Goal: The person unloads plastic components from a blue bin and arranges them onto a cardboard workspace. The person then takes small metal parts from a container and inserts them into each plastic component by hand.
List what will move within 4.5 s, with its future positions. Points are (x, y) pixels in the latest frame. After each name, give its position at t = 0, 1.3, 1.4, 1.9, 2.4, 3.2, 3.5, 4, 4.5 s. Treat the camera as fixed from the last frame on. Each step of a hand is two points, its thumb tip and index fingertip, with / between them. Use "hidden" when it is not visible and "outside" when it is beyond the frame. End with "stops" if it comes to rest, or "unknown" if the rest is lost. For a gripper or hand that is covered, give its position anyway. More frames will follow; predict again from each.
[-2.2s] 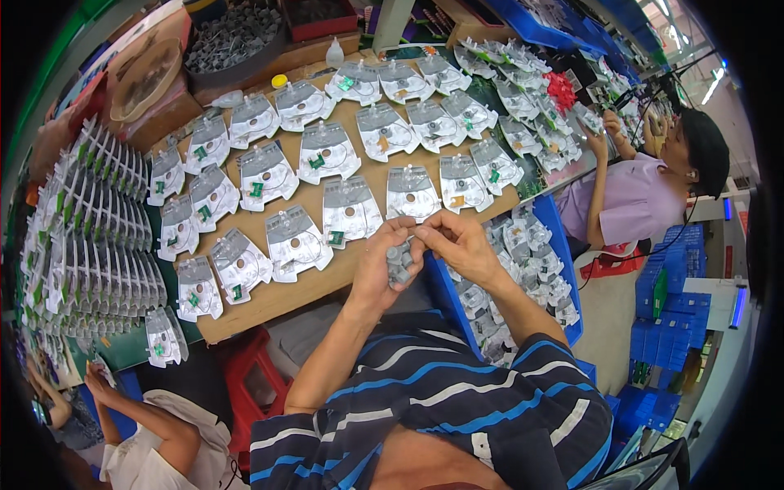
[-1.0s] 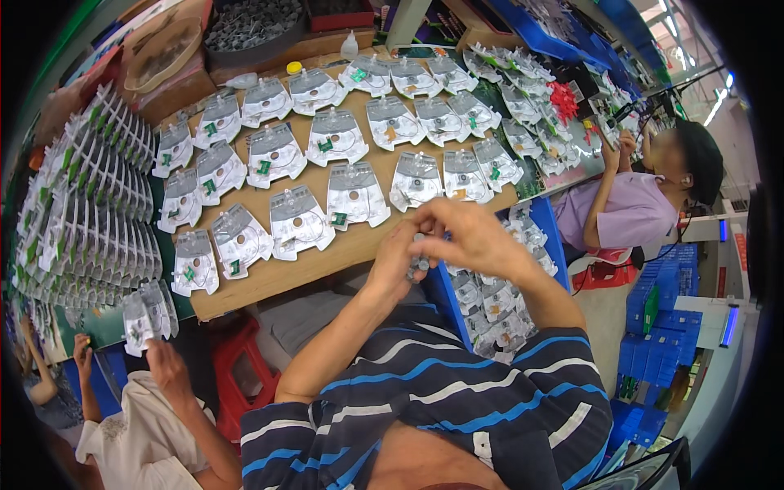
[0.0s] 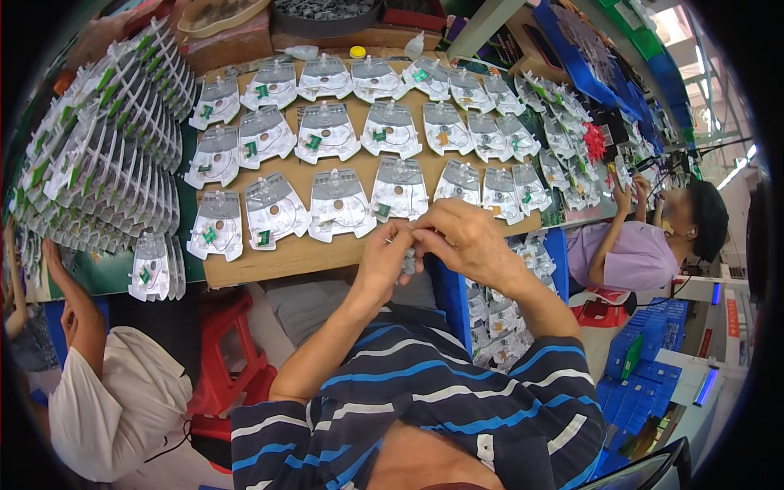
handful of small grey plastic gears: (408, 261) (416, 259) (414, 256) (402, 236) (383, 246) (373, 239) (357, 231) (356, 239) (356, 244)
small grey gear with metal pin: (412, 225) (404, 193) stops
left hand: (412, 226)/(419, 235) (435, 243)/(431, 232) (431, 245)/(425, 232) (428, 234)/(423, 225) (401, 219)/(409, 213) (385, 211)/(391, 189) (356, 187)/(379, 192) (366, 197)/(377, 210) (367, 198)/(373, 212)
right hand: (424, 236)/(426, 223) (410, 202)/(415, 194) (411, 227)/(415, 219) (421, 216)/(422, 210) (406, 131)/(404, 124) (384, 192)/(385, 193) (392, 171)/(394, 177) (384, 75)/(393, 76) (380, 79)/(393, 78)

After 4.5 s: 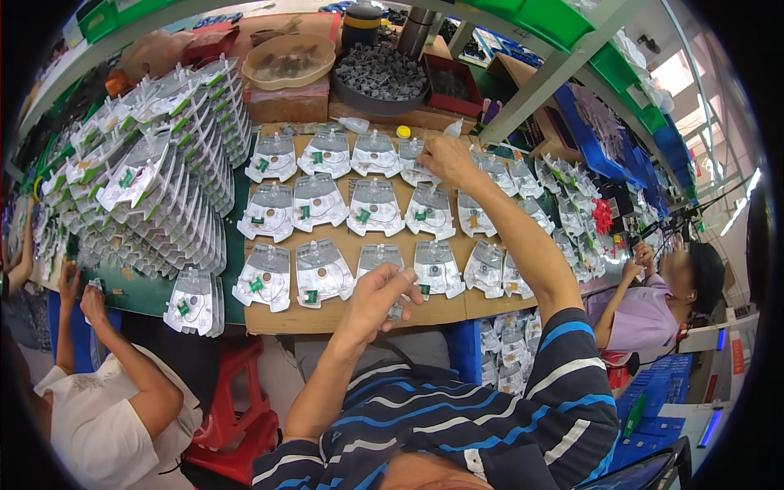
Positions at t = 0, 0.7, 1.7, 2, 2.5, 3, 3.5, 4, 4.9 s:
handful of small grey plastic gears: (396, 310) (378, 280) (369, 283) (378, 303) (392, 334) (396, 325) (399, 317) (386, 326) (388, 318)
small grey gear with metal pin: hidden hidden hidden hidden hidden hidden hidden (397, 322) (382, 277)
left hand: (410, 271)/(412, 283) (385, 244)/(401, 252) (379, 257)/(383, 245) (400, 284)/(399, 275) (403, 312)/(412, 312) (410, 324)/(414, 321) (397, 315)/(407, 309) (410, 321)/(405, 317) (403, 315)/(407, 309)
right hand: (420, 158)/(431, 159) (417, 213)/(418, 208) (369, 178)/(371, 171) (385, 273)/(385, 265) (402, 189)/(407, 186) (381, 216)/(387, 213) (384, 219)/(386, 206) (409, 324)/(407, 313) (391, 281)/(393, 274)

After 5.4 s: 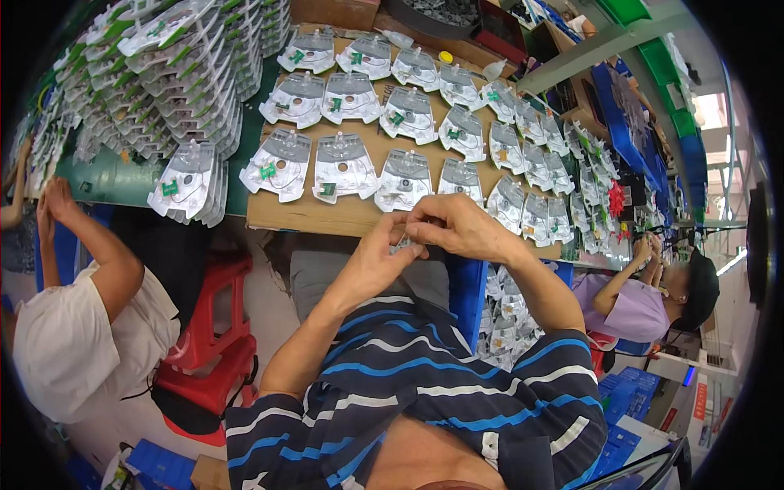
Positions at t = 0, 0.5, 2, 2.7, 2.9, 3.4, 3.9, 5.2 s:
handful of small grey plastic gears: (399, 244) (348, 237) (369, 229) (359, 224) (353, 210) (349, 195) (358, 175) hidden
small grey gear with metal pin: (407, 228) (349, 166) (345, 172) stops
left hand: (421, 247)/(416, 221) (367, 234)/(370, 217) (375, 225)/(389, 214) (376, 222)/(384, 201) (374, 207)/(374, 177) (371, 194)/(358, 154) (371, 174)/(350, 135) (346, 174)/(317, 94)
right hand: (415, 232)/(417, 228) (365, 166)/(367, 160) (403, 142)/(401, 142) (361, 98)/(368, 98) (362, 99)/(367, 97) (360, 103)/(363, 101) (371, 156)/(375, 169) (357, 128)/(358, 119)

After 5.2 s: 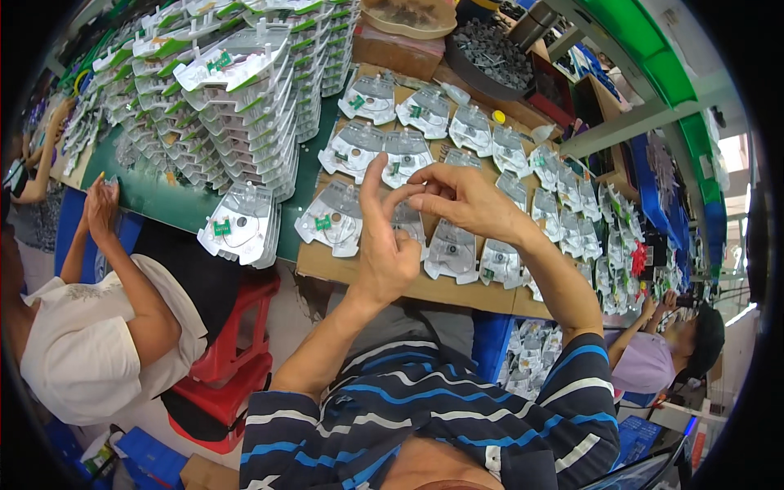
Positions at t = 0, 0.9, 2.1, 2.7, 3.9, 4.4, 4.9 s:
left hand: (400, 241)/(381, 159) (400, 240)/(386, 169) (404, 282)/(410, 264) (440, 285)/(449, 272) (390, 228)/(403, 213) (363, 251)/(381, 238) (340, 272)/(327, 245)
right hand: (417, 198)/(415, 184) (401, 233)/(405, 224) (432, 66)/(443, 57) (492, 57)/(494, 48) (401, 254)/(395, 212) (396, 191)/(399, 186) (363, 146)/(371, 148)

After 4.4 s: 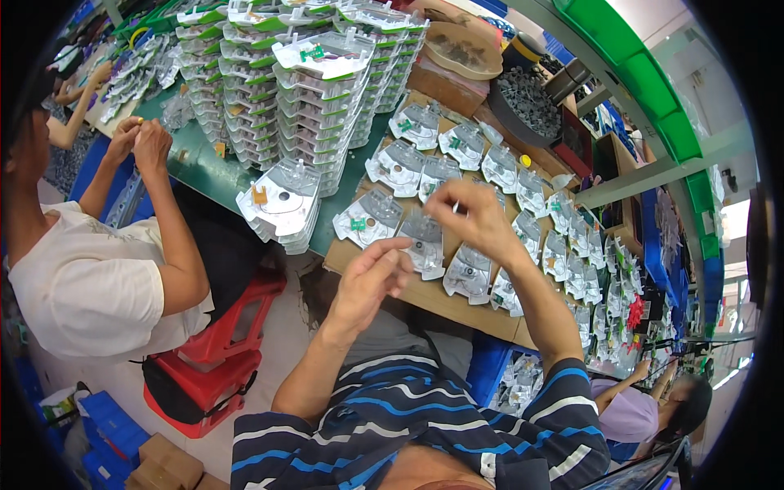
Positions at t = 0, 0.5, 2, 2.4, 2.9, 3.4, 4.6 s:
left hand: (393, 253)/(409, 246) (362, 274)/(354, 247) (357, 247)/(334, 217) (361, 250)/(338, 221) (402, 272)/(400, 249) (392, 277)/(393, 254) (488, 310)/(489, 295)
right hand: (431, 205)/(433, 202) (404, 163)/(410, 167) (384, 237)/(384, 229) (379, 227)/(387, 224) (492, 266)/(498, 258) (575, 197)/(579, 188) (580, 132)/(576, 134)

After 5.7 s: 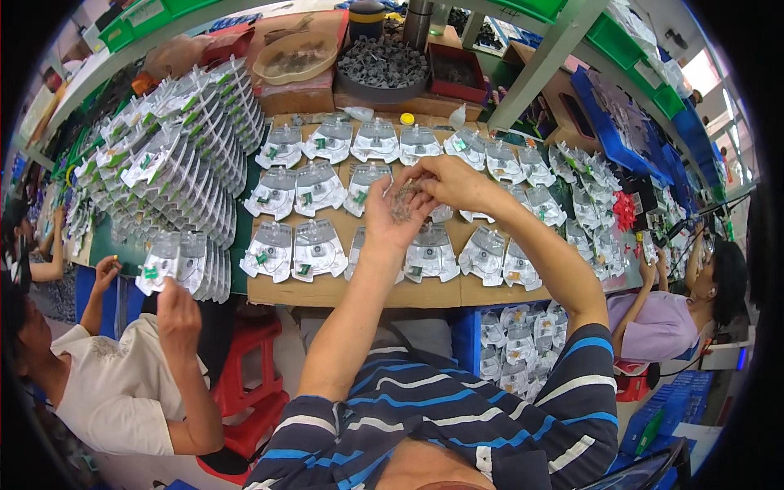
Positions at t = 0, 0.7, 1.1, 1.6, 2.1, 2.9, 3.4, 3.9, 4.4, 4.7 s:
handful of small metal springs: (402, 202) (406, 215) (412, 220) (433, 252) (454, 287) hidden hidden hidden hidden hidden
left hand: (385, 176)/(411, 170) (400, 186)/(416, 179) (410, 193)/(421, 189) (445, 227)/(455, 230) (474, 269)/(482, 268) (475, 261)/(475, 250) (484, 270)/(483, 263) (484, 285)/(492, 282) (485, 270)/(490, 277) (484, 263)/(490, 263)
right hand: (418, 185)/(409, 186) (410, 233)/(408, 218) (440, 201)/(440, 190) (510, 228)/(508, 219) (546, 177)/(545, 173) (527, 182)/(531, 190) (506, 256)/(503, 268) (554, 219)/(555, 216) (546, 217)/(547, 215) (509, 250)/(504, 275)

